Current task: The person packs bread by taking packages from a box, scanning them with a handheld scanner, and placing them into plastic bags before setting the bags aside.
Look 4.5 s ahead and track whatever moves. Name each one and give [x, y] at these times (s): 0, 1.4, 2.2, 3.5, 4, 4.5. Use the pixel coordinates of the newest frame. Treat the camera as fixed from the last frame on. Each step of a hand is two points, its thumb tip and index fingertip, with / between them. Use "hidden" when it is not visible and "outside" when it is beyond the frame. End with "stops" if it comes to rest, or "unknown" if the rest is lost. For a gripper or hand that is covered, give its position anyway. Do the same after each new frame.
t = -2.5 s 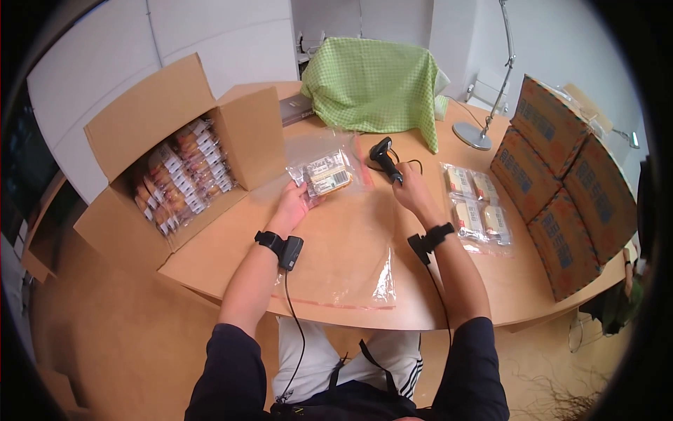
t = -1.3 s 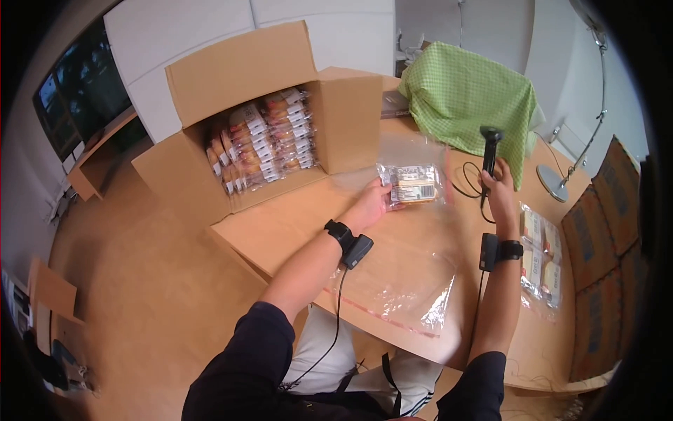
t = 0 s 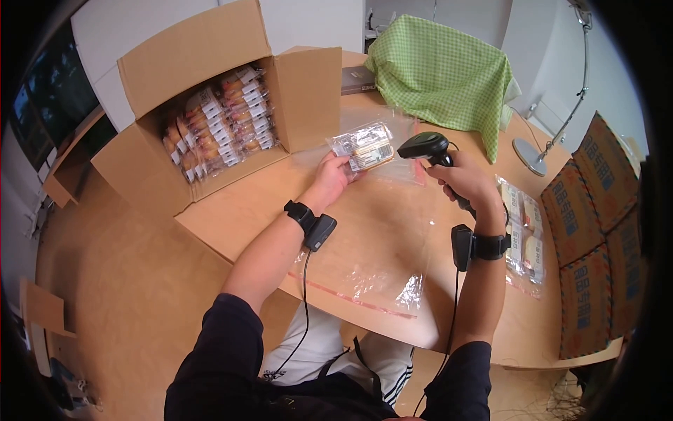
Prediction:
black handheld barcode scanner: [433, 152] [420, 163] [426, 170] stops
wrapped bread slice: [366, 147] [368, 151] [388, 156] [423, 175] [448, 255] [447, 250]
left hand: [347, 156]/[352, 145] [345, 154]/[352, 145] [339, 144]/[363, 147] [337, 141]/[364, 153] [363, 155]/[380, 166] [328, 280]/[344, 264]
right hand: [431, 173]/[441, 175] [424, 180]/[426, 159] [406, 161]/[406, 146] [444, 157]/[429, 155] [459, 232]/[444, 229] [463, 231]/[447, 231]

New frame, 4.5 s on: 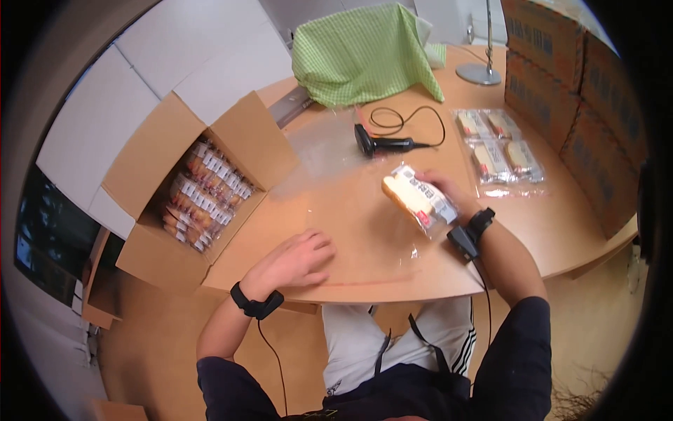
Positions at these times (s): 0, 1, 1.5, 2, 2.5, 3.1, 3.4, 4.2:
wrapped bread slice: [417, 199] [369, 307] [372, 239] [358, 229] [331, 223] [320, 204] [315, 195] [325, 203]
clear plastic bag with red strip: [363, 237] [356, 220] [365, 223] [365, 230] [359, 229] [351, 230] [345, 231] [347, 242]
left hand: [325, 273]/[333, 254] [339, 243]/[332, 248] [366, 249]/[371, 228] [327, 259]/[325, 234] [320, 261]/[317, 244] [322, 258]/[317, 237] [324, 260]/[319, 240] [309, 291]/[312, 272]
right hand: [421, 175]/[409, 183] [370, 280]/[366, 293] [380, 242]/[384, 233] [383, 266]/[371, 240] [363, 243]/[354, 226] [348, 223]/[351, 223] [339, 213]/[340, 212] [375, 278]/[388, 253]

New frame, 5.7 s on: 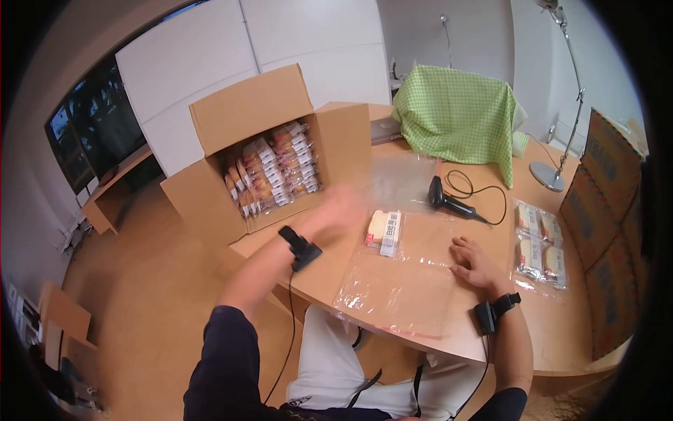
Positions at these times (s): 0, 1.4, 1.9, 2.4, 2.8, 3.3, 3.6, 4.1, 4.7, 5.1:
black handheld barcode scanner: [449, 201] [449, 201] [446, 201] [444, 200] [446, 186] [436, 193] [432, 197] [432, 193] [446, 193] [447, 201]
wrapped bread slice: hidden [328, 175] [412, 187] [392, 187] [386, 186] stops
left hand: [360, 212]/[358, 203] [319, 197]/[322, 181] [391, 189]/[390, 175] [381, 204]/[383, 190] [378, 204]/[379, 188] [376, 204]/[379, 190] [377, 205]/[377, 189] [377, 205]/[379, 190] stops
right hand: [454, 271]/[453, 248] [455, 260]/[454, 240] [444, 214]/[457, 200] [449, 211]/[456, 196] [450, 201]/[456, 182] [440, 210]/[442, 204] [438, 214]/[441, 209] [438, 212]/[440, 205] [445, 207]/[454, 198] [449, 218]/[456, 201]

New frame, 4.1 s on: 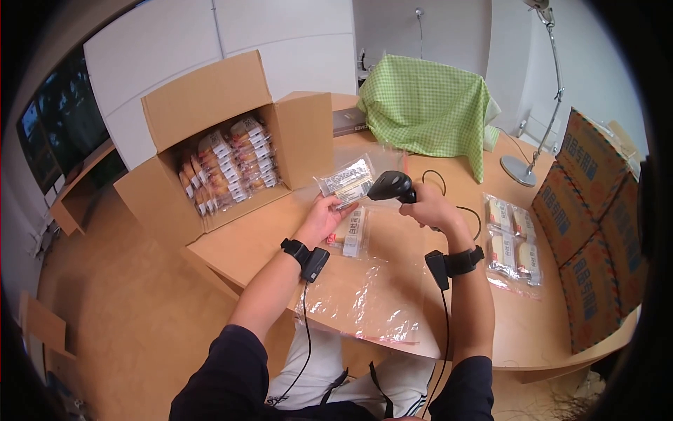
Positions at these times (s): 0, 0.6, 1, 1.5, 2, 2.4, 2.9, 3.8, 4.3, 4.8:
black handheld barcode scanner: [399, 189] [413, 188] [413, 196] [409, 194] [407, 192] [415, 201] stops
wrapped bread slice: [348, 181] [350, 184] [350, 184] [352, 184] [352, 185] [372, 184] [386, 192] [445, 337] [416, 371] [369, 340]
left hand: [338, 201]/[341, 185] [339, 200]/[343, 187] [339, 200]/[345, 188] [340, 200]/[344, 189] [339, 200]/[342, 189] [350, 204]/[355, 187] [349, 211]/[358, 189] [358, 296]/[369, 279] [346, 316]/[361, 304] [366, 295]/[365, 293]
right hand: [405, 210]/[408, 202] [412, 202]/[422, 193] [416, 214]/[424, 196] [414, 210]/[418, 190] [419, 210]/[417, 192] [399, 184]/[392, 192] [397, 200]/[389, 192] [453, 337]/[443, 314] [429, 374]/[426, 347] [386, 346]/[386, 320]

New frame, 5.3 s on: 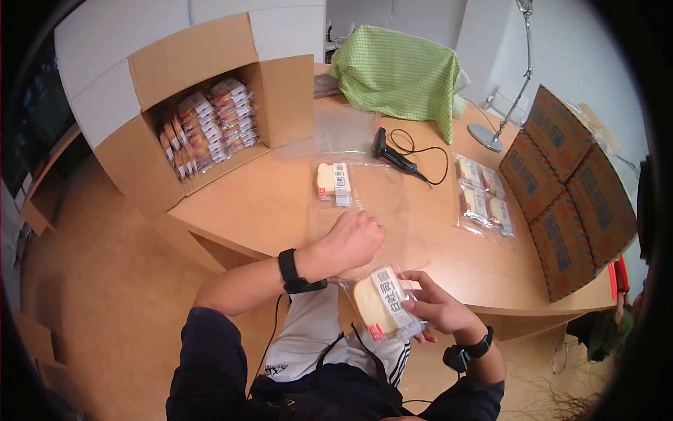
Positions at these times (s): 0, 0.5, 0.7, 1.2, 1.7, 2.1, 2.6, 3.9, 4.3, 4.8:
wrapped bread slice: [383, 305] [389, 233] [386, 208] [385, 189] stops
wrapped bread slice: [193, 105] [193, 105] [193, 105] [193, 105] [193, 105] [192, 104] [193, 101] [369, 156] [351, 152] [346, 150]
left hand: [370, 242]/[368, 238] [374, 243]/[373, 238] [373, 244]/[370, 240] [372, 244]/[374, 234] [374, 234]/[353, 221] [225, 121]/[219, 108] [204, 113]/[203, 108] [348, 134]/[355, 135] [337, 147]/[342, 145] [331, 146]/[337, 144]
right hand: [405, 307]/[397, 278] [402, 258]/[414, 234] [394, 276]/[406, 235] [367, 249]/[373, 222] [377, 283]/[373, 268] [402, 284]/[404, 251] [412, 299]/[413, 269] [391, 156]/[390, 147] [398, 148]/[405, 138] [391, 159]/[395, 143]

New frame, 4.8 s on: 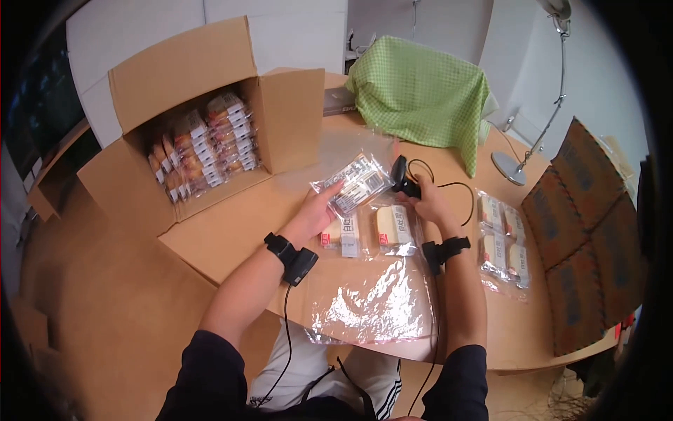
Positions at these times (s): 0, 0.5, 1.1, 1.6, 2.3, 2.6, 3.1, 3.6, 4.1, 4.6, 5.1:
black handheld barcode scanner: [405, 181] [419, 178] [411, 181] [415, 175] [397, 181] [402, 181] [385, 189] stops
wrapped bread slice: [356, 184] [352, 179] [352, 177] [348, 181] [327, 179] [328, 178] [349, 203] [358, 217] [356, 299] [381, 281] [390, 373]
left hand: [339, 183]/[346, 179] [334, 177]/[348, 173] [333, 176]/[348, 174] [329, 174]/[347, 173] [311, 174]/[335, 172] [322, 182]/[341, 170] [333, 188]/[341, 165] [338, 196]/[357, 193] [353, 244]/[370, 254] [367, 264]/[379, 262] [335, 329]/[343, 310]
right hand: [407, 197]/[413, 178] [423, 196]/[424, 191] [419, 203]/[419, 197] [419, 186]/[416, 181] [396, 192]/[403, 176] [397, 187]/[403, 171] [391, 190]/[380, 189] [401, 203]/[400, 194] [376, 256]/[375, 240] [437, 294]/[410, 279] [418, 375]/[414, 346]

